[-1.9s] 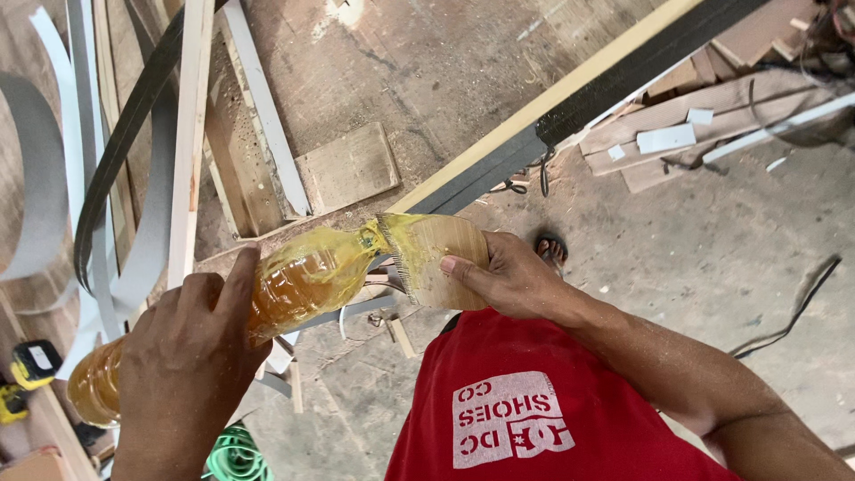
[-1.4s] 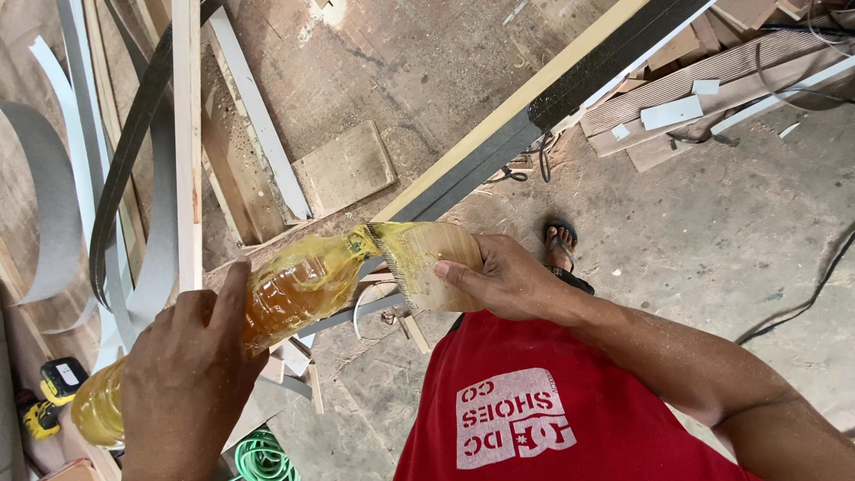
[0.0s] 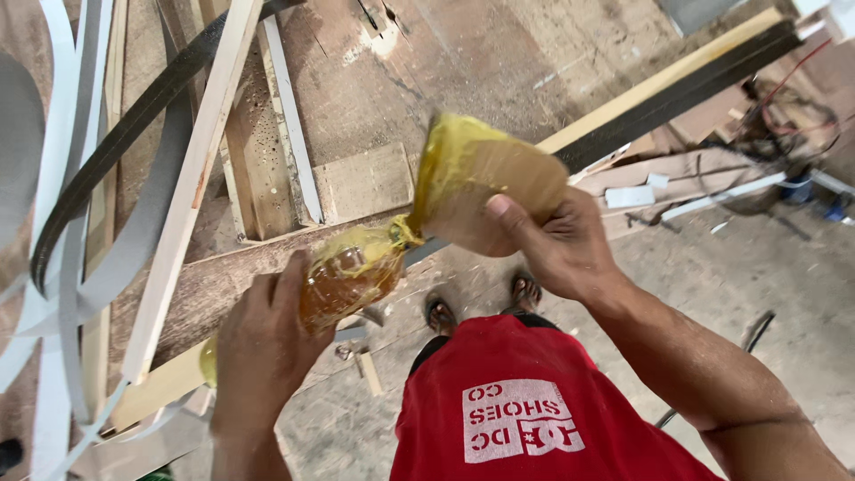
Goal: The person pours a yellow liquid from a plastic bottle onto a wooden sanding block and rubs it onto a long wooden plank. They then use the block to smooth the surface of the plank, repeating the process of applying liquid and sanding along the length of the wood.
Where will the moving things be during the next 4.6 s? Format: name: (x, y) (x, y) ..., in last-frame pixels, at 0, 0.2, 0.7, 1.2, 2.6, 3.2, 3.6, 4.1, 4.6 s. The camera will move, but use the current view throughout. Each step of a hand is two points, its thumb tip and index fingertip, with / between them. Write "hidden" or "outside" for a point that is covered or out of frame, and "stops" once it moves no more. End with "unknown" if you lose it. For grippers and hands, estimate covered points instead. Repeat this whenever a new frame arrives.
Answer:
plastic bottle of yellow glue: (321, 289) (345, 267) (399, 147) (417, 37) (440, 96) stops
wooden notched glue spreader: (486, 184) (509, 157) (714, 96) (775, 207) (530, 196) (536, 194) (547, 214) (482, 218) (484, 219)
left hand: (335, 335)/(300, 252) (361, 314)/(319, 234) (411, 191)/(354, 118) (455, 53)/(390, 25) (423, 259)/(416, 246) (421, 260)/(416, 246) (420, 259)/(417, 245) (416, 256)/(415, 245) (415, 255)/(416, 245)
right hand: (497, 204)/(501, 215) (522, 184)/(523, 181) (729, 111)/(733, 65) (798, 216)/(796, 189) (544, 217)/(517, 198) (544, 207)/(522, 196) (555, 226)/(535, 219) (492, 232)/(468, 221) (494, 236)/(470, 221)

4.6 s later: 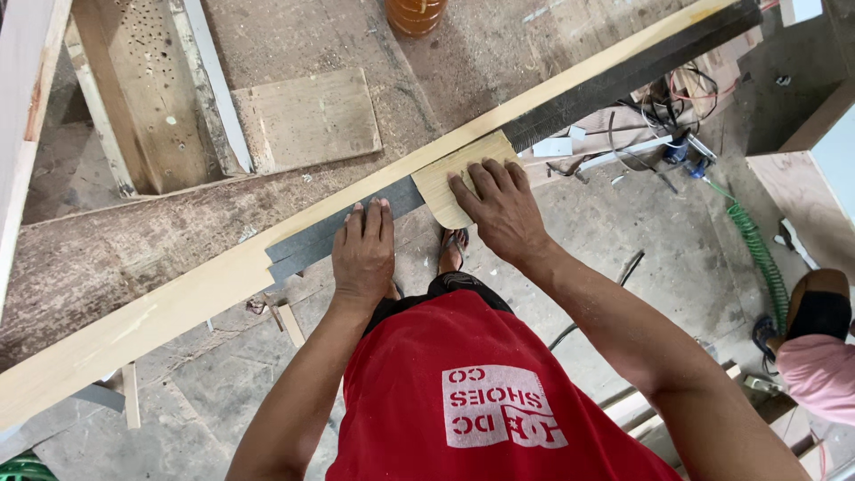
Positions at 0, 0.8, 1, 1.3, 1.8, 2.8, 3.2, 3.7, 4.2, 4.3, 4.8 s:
wooden notched glue spreader: (468, 179) (474, 203) (460, 225) (402, 218) (399, 208) (338, 246) (339, 241) (358, 263) (310, 263) (308, 266) (315, 262)
left hand: (384, 217)/(385, 206) (308, 266)/(311, 248) (307, 265)/(308, 247) (309, 263)/(307, 248) (307, 264)/(307, 249) (278, 276)/(282, 260) (273, 279)/(277, 265) (278, 277)/(278, 263) (273, 280)/(270, 269) (270, 277)/(269, 274) (270, 277)/(275, 282)
right hand: (477, 199)/(452, 181) (486, 219)/(460, 203) (479, 235)/(444, 224) (420, 235)/(389, 220) (407, 226)/(385, 211) (356, 268)/(327, 251) (351, 261)/(327, 245) (366, 282)/(345, 266) (323, 282)/(296, 265) (319, 286)/(289, 266) (330, 282)/(299, 262)

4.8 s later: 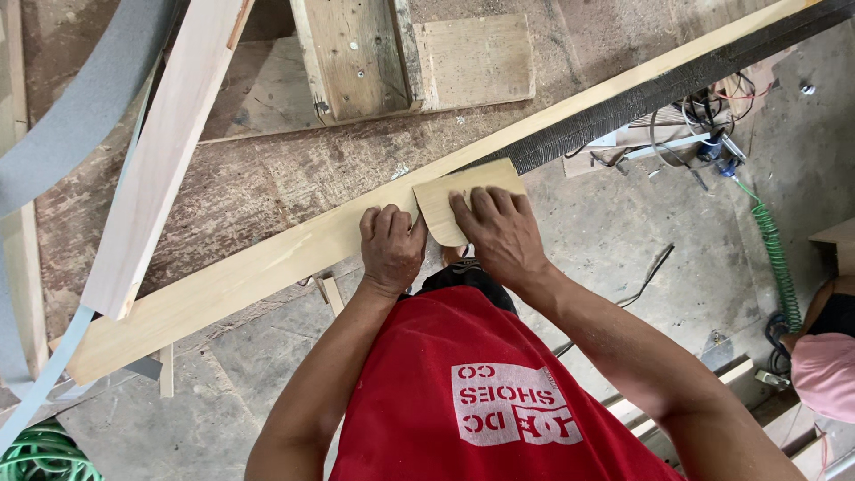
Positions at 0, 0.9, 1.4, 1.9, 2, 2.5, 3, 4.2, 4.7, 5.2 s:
wooden notched glue spreader: (469, 200) (462, 221) (463, 228) (461, 230) (459, 232) (606, 206) (653, 198) (745, 197) (747, 199) (736, 199)
long pale wooden slat: (171, 134) (171, 134) (171, 134) (171, 134) (171, 134) (171, 134) (171, 134) outside (408, 151) (377, 172)
left hand: (420, 214)/(419, 221) (407, 217)/(404, 236) (404, 225)/(400, 223) (389, 228)/(386, 212) (389, 227)/(386, 211) (391, 231)/(384, 213) (386, 237)/(369, 204) (216, 144)/(107, 107) (355, 226)/(317, 222) (338, 225)/(310, 220)
right hand: (480, 221)/(454, 199) (469, 241)/(455, 220) (475, 247)/(453, 225) (456, 261)/(454, 232) (454, 268)/(452, 235) (615, 219)/(614, 186) (664, 214)/(655, 183) (755, 210)/(749, 179) (756, 213)/(748, 187) (746, 213)/(733, 181)

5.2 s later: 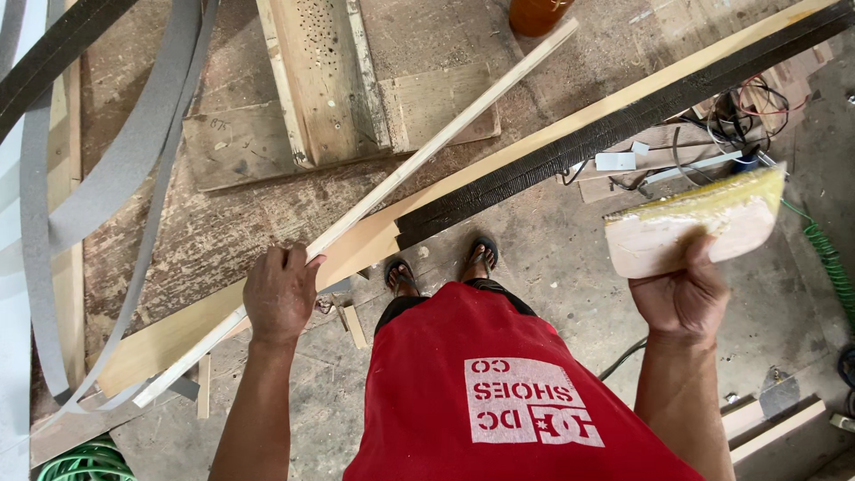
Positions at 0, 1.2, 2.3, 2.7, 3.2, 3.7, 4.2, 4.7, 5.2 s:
wooden notched glue spreader: (695, 223) (574, 175) (624, 82) (575, 59) (567, 56) (574, 64) (543, 97) (511, 112) (479, 148)
long pale wooden slat: (363, 208) (349, 201) (434, 147) (392, 183) (387, 189) (386, 190) (377, 195) (369, 196) (356, 202)
left hand: (322, 257)/(301, 253) (293, 281)/(276, 270) (358, 216)/(334, 204) (353, 240)/(329, 238) (347, 249)/(332, 245) (348, 252)/(332, 243) (351, 252)/(336, 244) (356, 246)/(341, 241) (363, 241)/(344, 241)
right hand: (701, 237)/(695, 205) (590, 193)/(577, 163) (649, 105)/(629, 65) (578, 69)/(563, 56) (570, 67)/(553, 58) (574, 75)/(563, 58) (544, 111)/(528, 102) (520, 125)/(494, 120) (492, 159)/(466, 156)

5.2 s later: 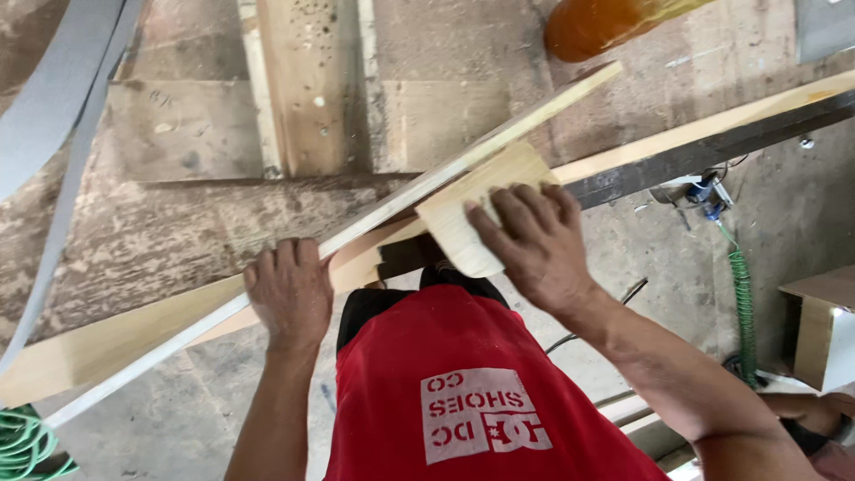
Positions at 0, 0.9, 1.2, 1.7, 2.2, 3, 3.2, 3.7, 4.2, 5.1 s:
wooden notched glue spreader: (486, 206) (443, 234) (379, 269) (366, 257) (388, 264) (375, 257) (368, 276) (341, 282) (386, 264) (670, 305)
long pale wooden slat: (334, 244) (339, 239) (342, 240) (354, 230) (356, 228) (355, 227) (356, 224) (355, 225) (353, 225) (360, 226)
left hand: (331, 259)/(309, 259) (336, 254)/(315, 260) (309, 274)/(278, 261) (269, 294)/(247, 299) (267, 294)/(243, 300) (266, 293)/(243, 298) (267, 292)/(244, 296) (267, 290)/(245, 292) (266, 294)/(244, 297) (529, 133)/(494, 12)
right hand: (498, 222)/(470, 211) (455, 246)/(429, 235) (381, 283)/(361, 270) (363, 272)/(349, 263) (393, 281)/(369, 265) (388, 275)/(357, 260) (369, 289)/(348, 277) (336, 297)/(323, 286) (384, 278)/(371, 264) (675, 331)/(694, 291)

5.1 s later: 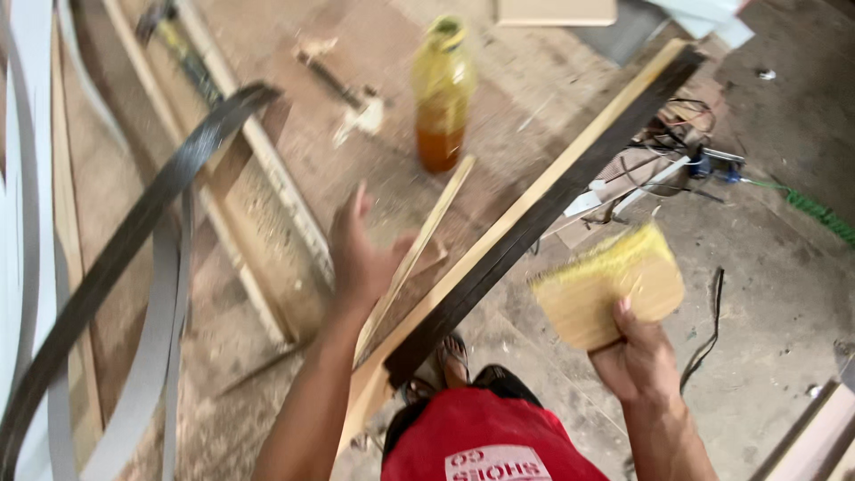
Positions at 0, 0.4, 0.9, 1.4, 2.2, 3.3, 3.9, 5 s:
plastic bottle of yellow glue: (442, 96) (443, 91) (139, 261) outside outside outside outside outside
wooden notched glue spreader: (608, 287) (646, 332) (500, 327) outside outside outside outside (395, 450)
left hand: (417, 232)/(358, 184) (471, 115)/(426, 84) (244, 273)/(88, 226) outside outside outside outside outside
right hand: (617, 305)/(624, 265) (661, 344)/(659, 315) (516, 339)/(503, 312) outside/(317, 468) outside outside outside outside/(385, 419)

